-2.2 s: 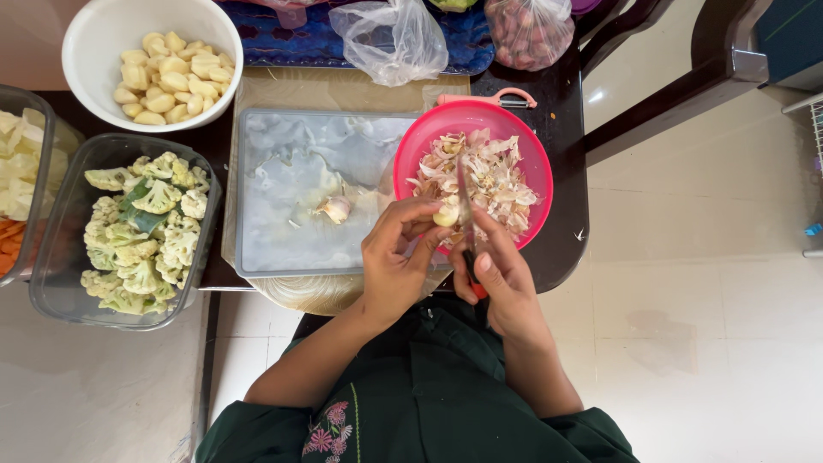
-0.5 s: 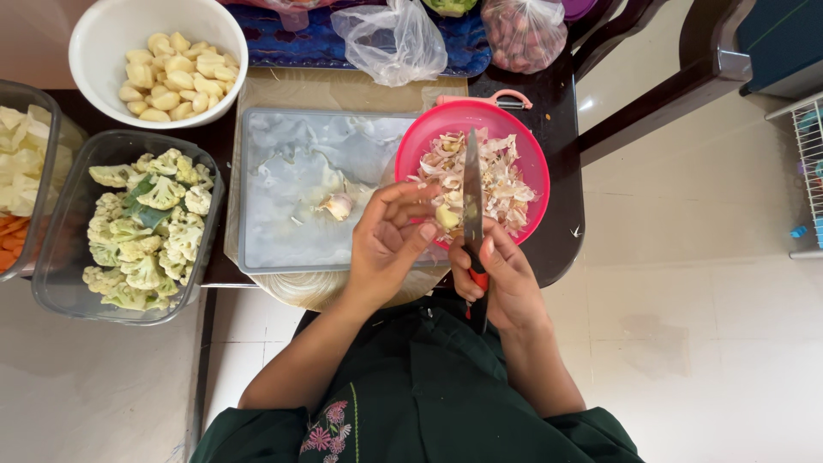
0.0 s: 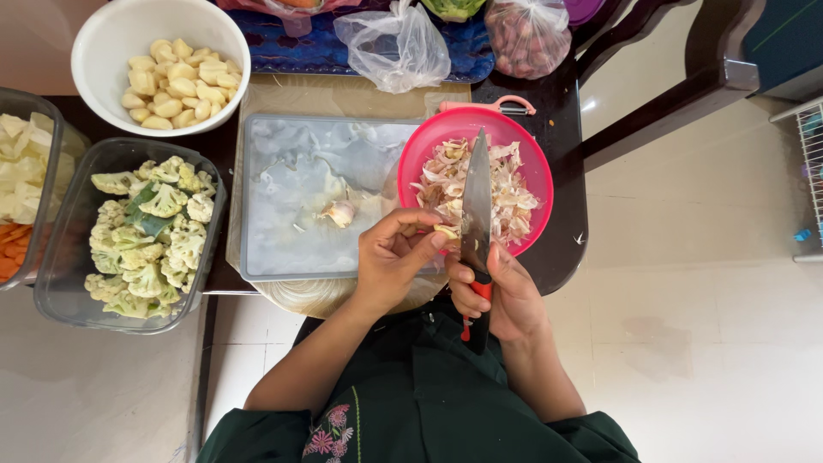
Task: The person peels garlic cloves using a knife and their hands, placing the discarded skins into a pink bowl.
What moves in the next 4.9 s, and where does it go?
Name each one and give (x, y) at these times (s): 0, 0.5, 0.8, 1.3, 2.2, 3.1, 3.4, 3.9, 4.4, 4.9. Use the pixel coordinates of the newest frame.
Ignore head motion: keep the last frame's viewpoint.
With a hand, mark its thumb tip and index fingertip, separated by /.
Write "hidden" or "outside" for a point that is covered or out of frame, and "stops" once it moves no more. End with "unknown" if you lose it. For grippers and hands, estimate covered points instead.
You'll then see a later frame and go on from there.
kitchen knife with red and black handle: (477, 238) (469, 238) (488, 233) (467, 248) (467, 258) (469, 244) (488, 237) (452, 254) (454, 246) (466, 244)
left hand: (439, 238)/(438, 219) (437, 238)/(435, 215) (440, 246)/(438, 219) (438, 230)/(429, 206) (443, 237)/(420, 205) (443, 249)/(427, 213) (434, 244)/(415, 205) (440, 246)/(423, 201) (444, 244)/(426, 205) (442, 246)/(427, 213)
right hand: (498, 244)/(446, 239) (487, 249)/(455, 233) (501, 241)/(483, 210) (473, 256)/(474, 205) (479, 267)/(458, 225) (484, 260)/(464, 225) (499, 249)/(487, 209) (468, 275)/(458, 226) (467, 266)/(456, 227) (479, 256)/(466, 220)

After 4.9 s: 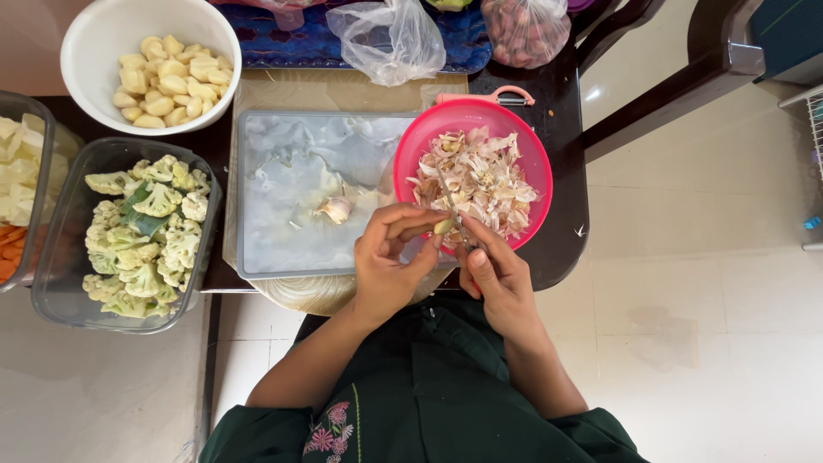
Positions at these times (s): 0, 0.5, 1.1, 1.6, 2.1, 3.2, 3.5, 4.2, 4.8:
kitchen knife with red and black handle: (464, 240) (473, 219) (463, 230) (455, 241) (452, 239) (460, 218) (494, 210) (548, 197) (565, 190)
garlic clove: (442, 226) (420, 210) (425, 212) (426, 219) (431, 223) hidden hidden hidden hidden
left hand: (439, 242)/(424, 209) (415, 218)/(407, 193) (417, 220)/(414, 199) (424, 230)/(424, 220) (429, 234)/(429, 219) (192, 88)/(204, 70) (345, 186)/(343, 179) (457, 242)/(459, 231) (464, 206)/(452, 200)
right hand: (476, 253)/(464, 216) (483, 241)/(475, 205) (473, 250)/(472, 206) (465, 265)/(471, 214) (465, 260)/(456, 221) (467, 226)/(459, 183) (475, 230)/(481, 186) (528, 199)/(526, 183) (535, 200)/(540, 198)

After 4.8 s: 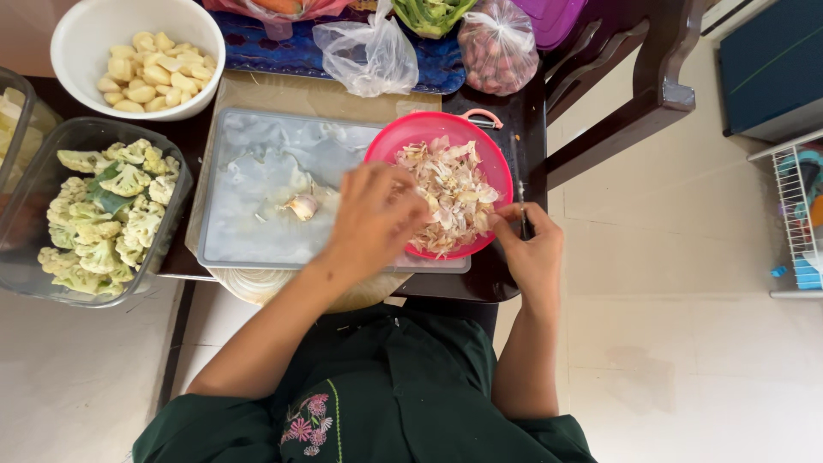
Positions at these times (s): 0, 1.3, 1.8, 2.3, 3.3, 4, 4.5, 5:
kitchen knife with red and black handle: (522, 208) (508, 207) (486, 207) (511, 211) (545, 217) (441, 206) (414, 217) (378, 208)
pink bowl of garlic skins: (438, 185) (434, 194) (425, 196) (427, 190) (429, 195) stops
partial garlic bulb: (302, 206) (302, 206) (302, 206) (302, 206) (302, 206) (306, 211) (334, 207) (344, 236)
left hand: (425, 214)/(413, 207) (439, 200)/(444, 192) (440, 222)/(448, 200) (439, 212)/(442, 199) (427, 205)/(426, 199) (300, 209)/(302, 187) (339, 221)/(329, 189) (351, 242)/(339, 214)
right hand: (495, 216)/(500, 215) (489, 217)/(487, 210) (454, 226)/(454, 203) (480, 234)/(477, 202) (523, 229)/(523, 227) (439, 224)/(449, 201) (401, 251)/(393, 219) (357, 231)/(349, 229)

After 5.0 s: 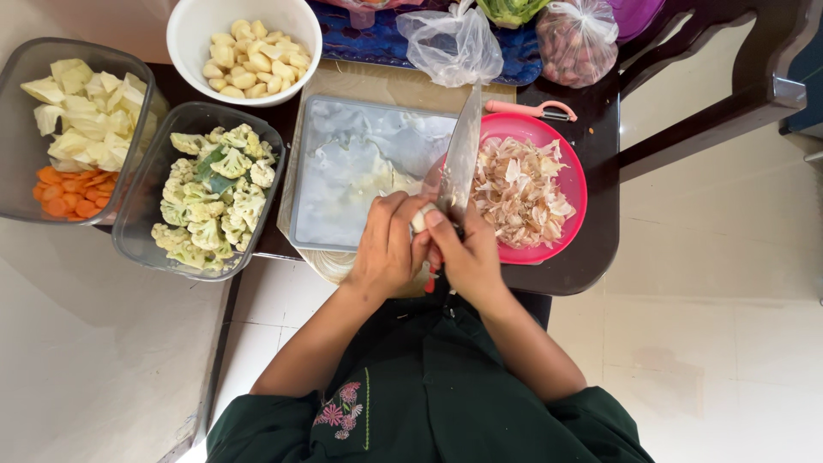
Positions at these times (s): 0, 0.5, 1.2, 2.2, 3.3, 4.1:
kitchen knife with red and black handle: (455, 193) (433, 189) (428, 187) (454, 201) (474, 230) (493, 228)
partial garlic bulb: (423, 219) (370, 195) hidden (358, 187) stops
garlic clove: hidden (398, 205) (398, 194) (419, 194) (474, 213) (486, 217)
left hand: (430, 225)/(423, 196) (364, 199)/(382, 184) (389, 186)/(378, 187) (415, 202)/(422, 196) (463, 224)/(477, 195) (466, 225)/(490, 198)
right hand: (435, 214)/(424, 212) (412, 201)/(390, 193) (400, 195)/(392, 184) (425, 209)/(427, 179) (490, 251)/(483, 212) (514, 250)/(493, 221)

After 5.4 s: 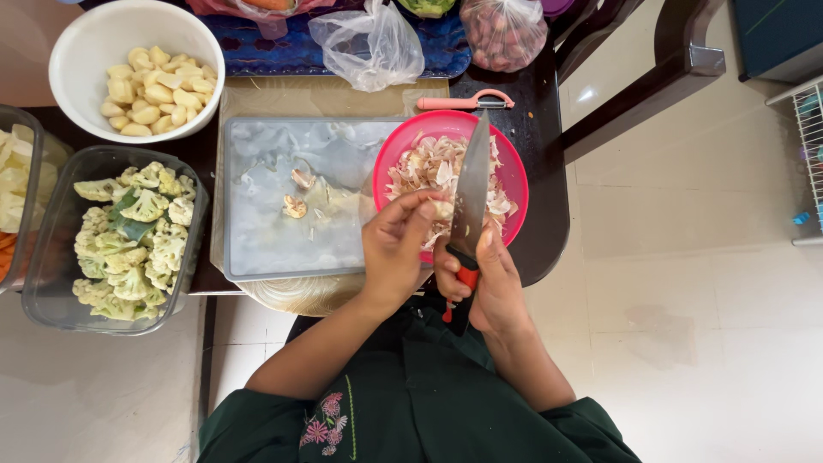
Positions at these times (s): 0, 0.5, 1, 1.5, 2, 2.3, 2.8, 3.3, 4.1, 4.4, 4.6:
kitchen knife with red and black handle: (467, 225) (483, 204) (443, 227) (477, 192) (440, 230) (441, 222) (434, 233) (434, 238) (433, 240) (452, 242) (450, 250)
garlic clove: (440, 208) (431, 192) (435, 207) (439, 212) (433, 205) (426, 212) (429, 207) (426, 217) (418, 224) (427, 227) (423, 220)
left hand: (432, 208)/(440, 197) (424, 199)/(434, 174) (434, 217)/(439, 190) (436, 218)/(441, 193) (426, 214)/(434, 187) (425, 215)/(435, 193) (425, 219)/(433, 193) (421, 222)/(429, 196) (419, 227)/(423, 199) (421, 232)/(425, 206) (427, 232)/(427, 202)
right hand: (491, 232)/(454, 213) (496, 214)/(484, 189) (461, 245)/(451, 208) (489, 216)/(481, 187) (455, 250)/(450, 209) (457, 245)/(450, 213) (450, 250)/(447, 211) (451, 259)/(443, 218) (451, 259)/(438, 224) (470, 251)/(443, 221) (462, 254)/(443, 220)

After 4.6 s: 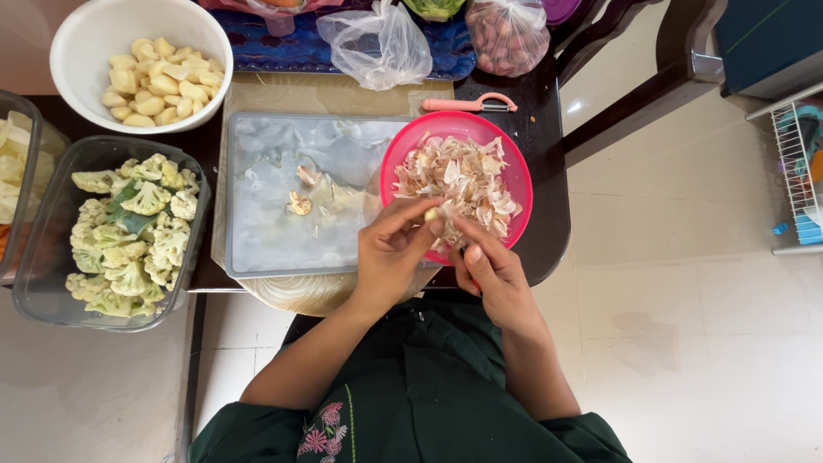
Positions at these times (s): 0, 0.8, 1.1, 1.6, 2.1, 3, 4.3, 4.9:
kitchen knife with red and black handle: (459, 247) (447, 236) (473, 225) (443, 243) (451, 245) (449, 241) (499, 221) (495, 208)
garlic clove: (433, 216) (436, 224) (446, 221) (436, 218) (439, 221) (435, 233) (437, 211) (438, 218)
left hand: (438, 228)/(438, 198) (436, 227)/(436, 208) (439, 224)/(442, 201) (436, 227)/(433, 205) (435, 231)/(431, 206) (441, 239)/(438, 217) (435, 219)/(435, 195) (441, 228)/(442, 204)
right hand: (473, 250)/(452, 217) (465, 253)/(454, 219) (498, 232)/(456, 220) (463, 260)/(452, 219) (467, 262)/(455, 217) (464, 269)/(457, 229) (471, 237)/(465, 229) (475, 213)/(482, 221)

